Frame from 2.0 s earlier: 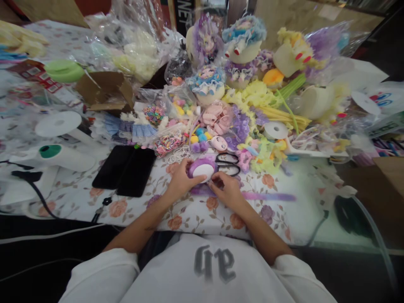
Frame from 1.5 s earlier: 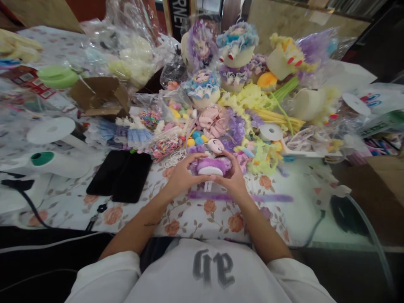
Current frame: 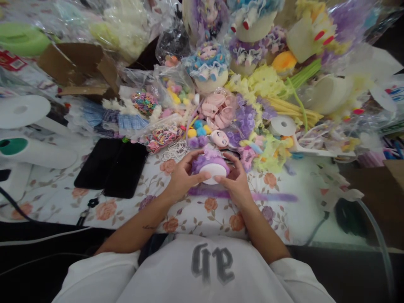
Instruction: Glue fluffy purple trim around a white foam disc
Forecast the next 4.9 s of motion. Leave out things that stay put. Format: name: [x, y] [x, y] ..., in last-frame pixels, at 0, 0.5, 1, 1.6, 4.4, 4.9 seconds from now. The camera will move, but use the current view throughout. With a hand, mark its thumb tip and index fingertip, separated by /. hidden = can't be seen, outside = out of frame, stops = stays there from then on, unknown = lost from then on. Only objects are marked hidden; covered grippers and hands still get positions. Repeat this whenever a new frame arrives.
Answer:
white foam disc with purple ruffles: [211, 168] [210, 166] [212, 173] [202, 161] hidden [191, 150]
white hot glue gun: [338, 189] [338, 189] [338, 189] [338, 189] [231, 180] [229, 183]
left hand: [211, 174]/[204, 152] [215, 177]/[209, 161] [219, 187]/[215, 169] [211, 173]/[204, 158] unknown
right hand: [217, 175]/[224, 155] [216, 175]/[223, 155] [217, 170]/[216, 158] [207, 185]/[205, 162] [217, 192]/[216, 195] [217, 193]/[213, 197]

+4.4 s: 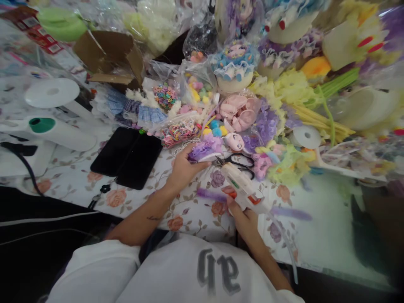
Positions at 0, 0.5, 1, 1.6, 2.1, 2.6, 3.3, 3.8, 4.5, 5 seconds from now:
right hand: [228, 197]/[225, 200] [227, 198]/[222, 201] [226, 197]/[222, 203] [227, 197]/[224, 204] stops

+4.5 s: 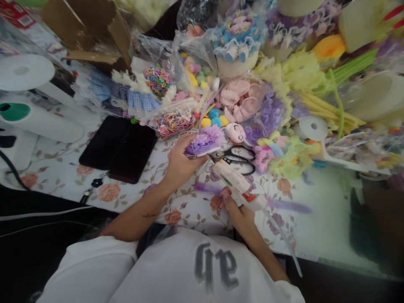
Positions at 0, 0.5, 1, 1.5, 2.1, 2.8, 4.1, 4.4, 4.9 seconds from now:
white hot glue gun: [239, 184] [245, 183] [246, 184] [248, 184] [250, 184] [251, 183] [251, 186] [251, 185] [254, 187]

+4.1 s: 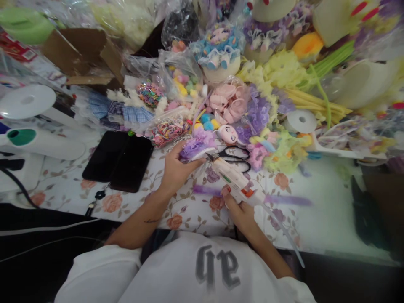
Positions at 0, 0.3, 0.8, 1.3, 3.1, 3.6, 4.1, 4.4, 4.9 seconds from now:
white foam disc with purple ruffles: [198, 146] [198, 147] [199, 147] [200, 147] [193, 141] [191, 141] [192, 143] [196, 147] [207, 161]
white hot glue gun: [237, 183] [236, 182] [237, 183] [234, 183] [357, 184] [360, 194] stops
fluffy purple trim strip: [266, 199] [266, 199] [266, 199] [266, 199] [266, 199] [266, 199] [238, 207] [249, 216] [239, 207]
left hand: [207, 159]/[195, 141] [207, 159]/[196, 143] [206, 159]/[196, 143] [206, 159]/[196, 143] [201, 148]/[190, 136] [197, 150]/[185, 134] [198, 151]/[187, 138] [201, 154]/[191, 138] [210, 168]/[202, 138]
right hand: [224, 190]/[224, 200] [222, 191]/[222, 202] [223, 191]/[222, 203] [222, 193]/[222, 205] [339, 190]/[338, 190] [241, 196]/[240, 196] [197, 190]/[195, 192] [216, 176]/[217, 181] [246, 169]/[245, 171]

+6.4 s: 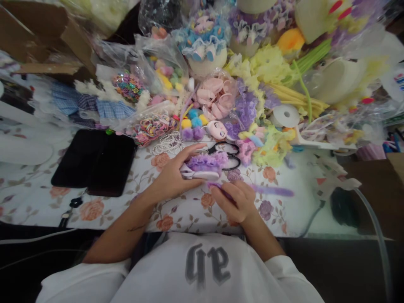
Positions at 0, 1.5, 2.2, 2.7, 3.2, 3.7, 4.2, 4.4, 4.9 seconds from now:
white foam disc with purple ruffles: [205, 167] [200, 158] [204, 160] [205, 160] [203, 157] [203, 156] [204, 157] stops
fluffy purple trim strip: [254, 189] [234, 188] [251, 190] [248, 189] [245, 190] [244, 190] [243, 192] [247, 192] [250, 191]
left hand: [206, 180]/[204, 146] [204, 170]/[198, 146] [206, 180]/[204, 153] [209, 180]/[203, 153] [208, 174]/[199, 151] [205, 171]/[195, 147] [206, 173]/[200, 151] [202, 172]/[199, 148] [202, 173]/[203, 153]
right hand: [212, 194]/[204, 196] [220, 184]/[212, 184] [219, 180]/[207, 181] [214, 179]/[206, 176] [214, 178]/[205, 174] [210, 177]/[207, 171] [210, 174]/[207, 174] stops

